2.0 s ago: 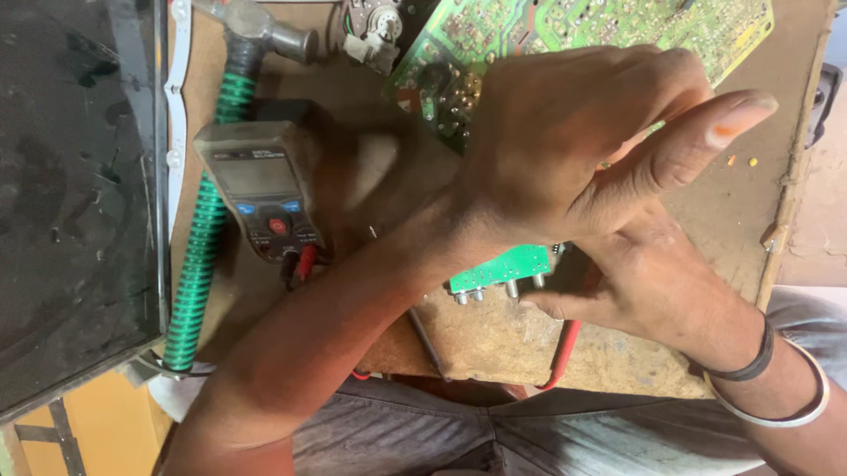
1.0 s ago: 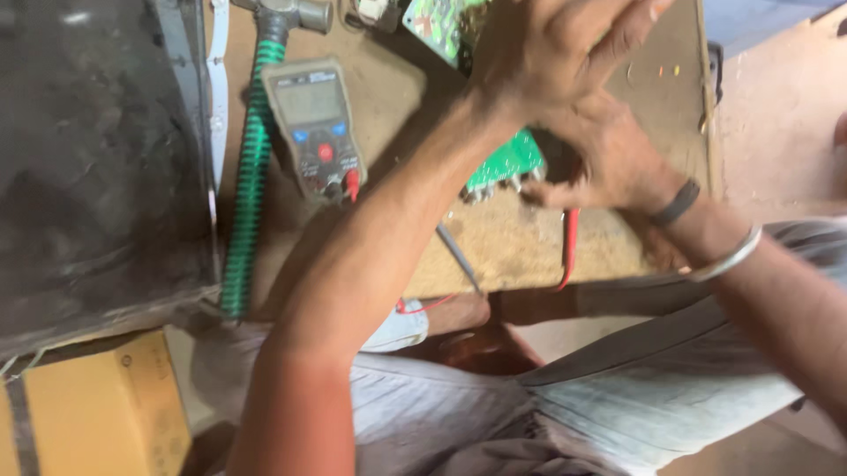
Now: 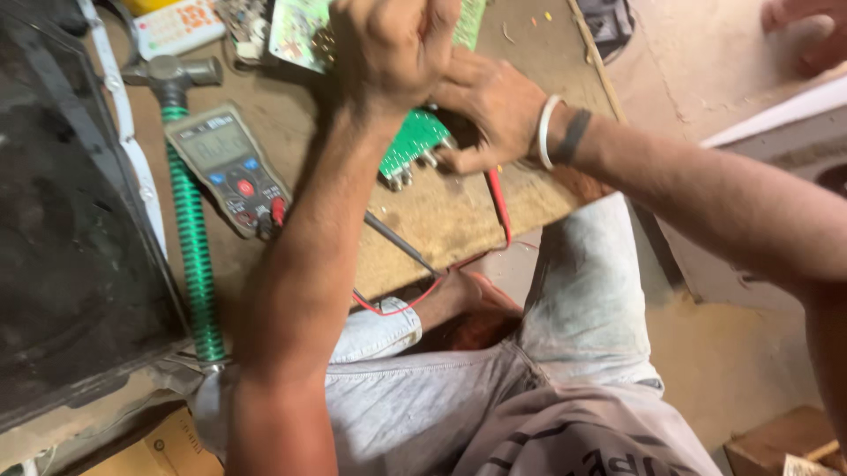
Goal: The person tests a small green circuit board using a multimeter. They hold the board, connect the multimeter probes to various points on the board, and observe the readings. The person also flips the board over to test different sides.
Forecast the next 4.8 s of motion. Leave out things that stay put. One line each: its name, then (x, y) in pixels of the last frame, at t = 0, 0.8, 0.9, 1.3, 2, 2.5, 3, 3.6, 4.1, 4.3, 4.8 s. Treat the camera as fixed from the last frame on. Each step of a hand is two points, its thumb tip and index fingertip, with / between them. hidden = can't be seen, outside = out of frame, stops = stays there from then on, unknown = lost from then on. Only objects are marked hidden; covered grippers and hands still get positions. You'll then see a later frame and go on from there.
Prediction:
small green circuit board: (412, 136) (428, 163) (432, 164) (450, 144) outside outside outside outside stops
right hand: (447, 159)/(421, 96) (470, 178)/(447, 116) (471, 182)/(451, 121) (479, 149)/(465, 89) (497, 24)/outside outside outside outside outside outside outside

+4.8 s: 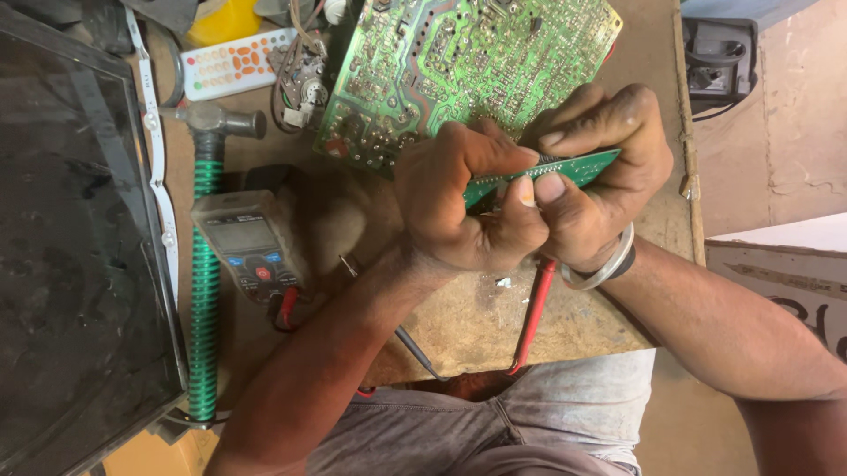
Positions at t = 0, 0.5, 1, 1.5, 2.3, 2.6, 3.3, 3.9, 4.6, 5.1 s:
small green circuit board: (539, 176) (537, 174) (539, 173) (538, 174) (537, 170) (539, 169) (540, 171) (562, 166) (556, 119) (541, 118)
left hand: (533, 176)/(513, 158) (527, 172)/(511, 155) (531, 175)/(513, 154) (523, 177)/(510, 156) (524, 173)/(507, 152) (531, 171)/(512, 152) (535, 179)/(515, 149) (548, 174)/(514, 132) (540, 169)/(500, 73) (509, 188)/(441, 20)
right hand: (546, 173)/(571, 140) (541, 175)/(569, 135) (544, 174)/(570, 134) (542, 174)/(570, 134) (558, 161)/(565, 133) (558, 164)/(570, 136) (552, 170)/(577, 133) (574, 167)/(609, 128) (559, 140)/(586, 98) (554, 154)/(584, 111)

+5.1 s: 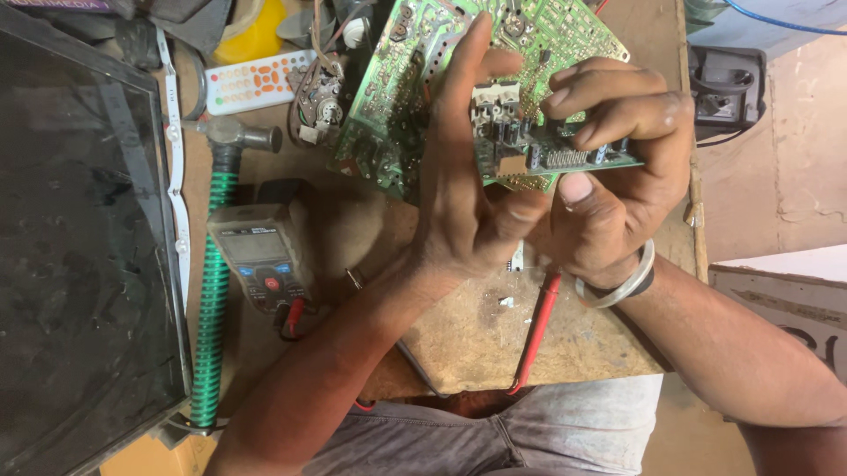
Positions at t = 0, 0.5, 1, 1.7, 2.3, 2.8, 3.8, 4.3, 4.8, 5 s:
small green circuit board: (559, 140) (554, 121) (552, 116) (563, 102) (566, 111) (545, 125) (459, 107) (455, 114) (456, 105) (459, 115)
red multimeter probe: (539, 327) (539, 327) (539, 327) (539, 327) (539, 327) (539, 327) (544, 338) (674, 358) (542, 259) (510, 268)
left hand: (526, 206)/(467, 43) (534, 175)/(487, 81) (537, 148)/(477, 62) (536, 146)/(487, 56) (523, 153)/(515, 68) (541, 151)/(481, 55) (313, 50)/(420, 13) (325, 64)/(428, 18) (363, 94)/outside (384, 127)/(414, 2)
right hand: (570, 175)/(601, 136) (563, 174)/(615, 40) (555, 156)/(598, 44) (571, 146)/(591, 72) (548, 116)/(580, 82) (590, 109)/(575, 96) (555, 338)/(523, 286) (631, 309)/(653, 318) (506, 200)/(512, 173) (475, 208)/(493, 185)

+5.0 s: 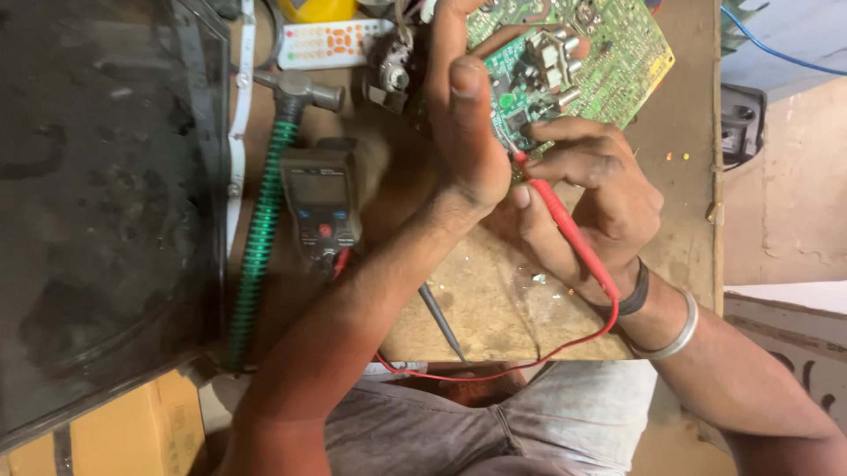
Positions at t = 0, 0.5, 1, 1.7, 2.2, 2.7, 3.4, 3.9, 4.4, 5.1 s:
small green circuit board: (521, 87) (536, 105) (530, 110) (541, 122) (543, 122) (551, 130) (532, 128) (531, 125) (534, 130) (542, 135)
red multimeter probe: (566, 222) (652, 202) (699, 167) (683, 114) (673, 104) (676, 104) (680, 110) (669, 110) (662, 111) (691, 120)
left hand: (464, 86)/outside (497, 70)/(519, 31) (474, 45)/(537, 52) (488, 42)/(568, 66) (509, 60)/(570, 74) (521, 56)/(578, 69) (487, 52)/(528, 56) (494, 49)/(536, 73) (499, 63)/(538, 78) (506, 71)/(542, 60)
right hand: (525, 176)/(543, 156) (598, 164)/(607, 147) (639, 123)/(629, 133) (646, 106)/(630, 128) (631, 94)/(627, 116) (631, 94)/(619, 126) (634, 86)/(607, 127) (632, 81)/(605, 126) (629, 87)/(605, 130) (657, 92)/(626, 133)

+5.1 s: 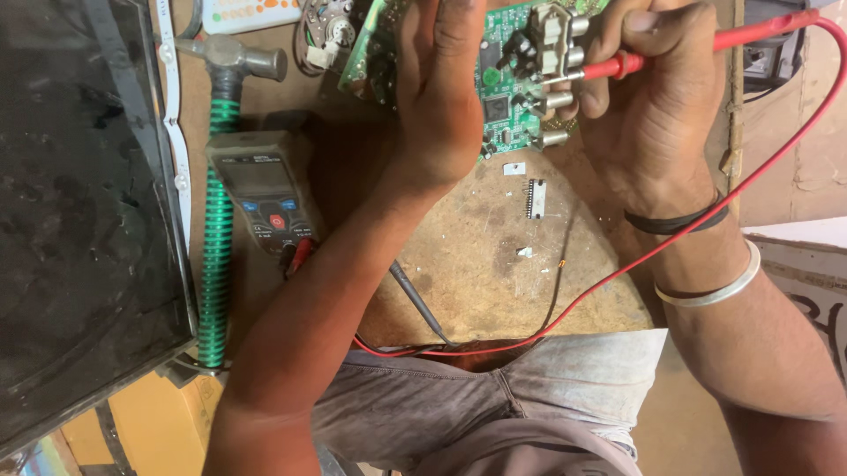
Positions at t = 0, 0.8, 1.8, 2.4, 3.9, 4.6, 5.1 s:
small green circuit board: (510, 82) (500, 79) (505, 83) (506, 81) hidden (566, 33) outside
red multimeter probe: (688, 48) (655, 42) (628, 42) (627, 43) (682, 64) (711, 65) (570, 163)
left hand: (454, 3)/outside (442, 18)/outside (467, 26)/(476, 41) (468, 24)/(467, 60) (474, 31)/(458, 72) (556, 15)/(527, 8) (491, 26)/outside
right hand: (653, 9)/(615, 69) outside/(606, 52) outside/(613, 68) (663, 5)/(616, 74) (615, 39)/(592, 59) (608, 12)/(615, 24) (510, 130)/(548, 62)

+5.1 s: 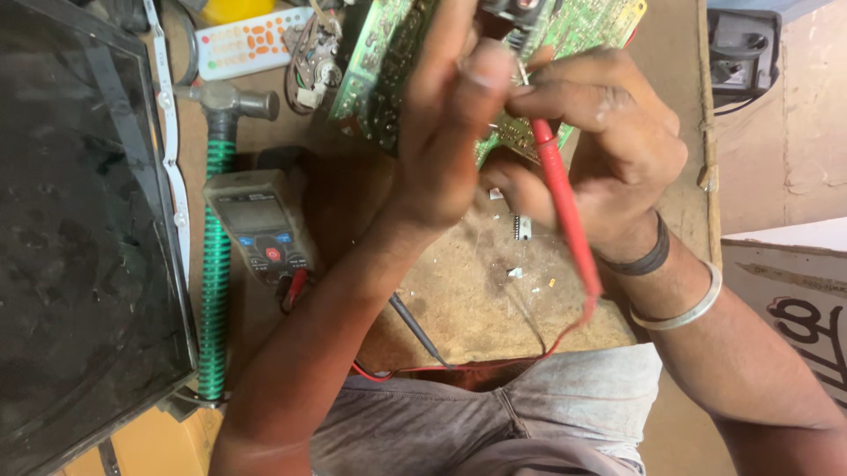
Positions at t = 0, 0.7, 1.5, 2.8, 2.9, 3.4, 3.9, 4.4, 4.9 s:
small green circuit board: (513, 19) (501, 64) (498, 32) (452, 39) (472, 67) (467, 65) (458, 54) (481, 75) (554, 68)
red multimeter probe: (559, 185) (600, 162) (567, 194) (543, 234) (556, 253) (543, 215) (542, 195) (585, 157) (696, 113)
left hand: (479, 62)/(528, 20) (359, 19)/(517, 11) outside outside outside (327, 36)/outside (324, 19)/(442, 2) (398, 33)/outside (542, 63)/(538, 3)
right hand: (501, 155)/(535, 90) (532, 127)/(551, 90) (515, 135)/(543, 93) (506, 163)/(519, 157) (490, 174)/(508, 172) (471, 144)/(505, 143) (483, 127)/(502, 118) (538, 88)/(569, 78) (653, 20)/(694, 18)

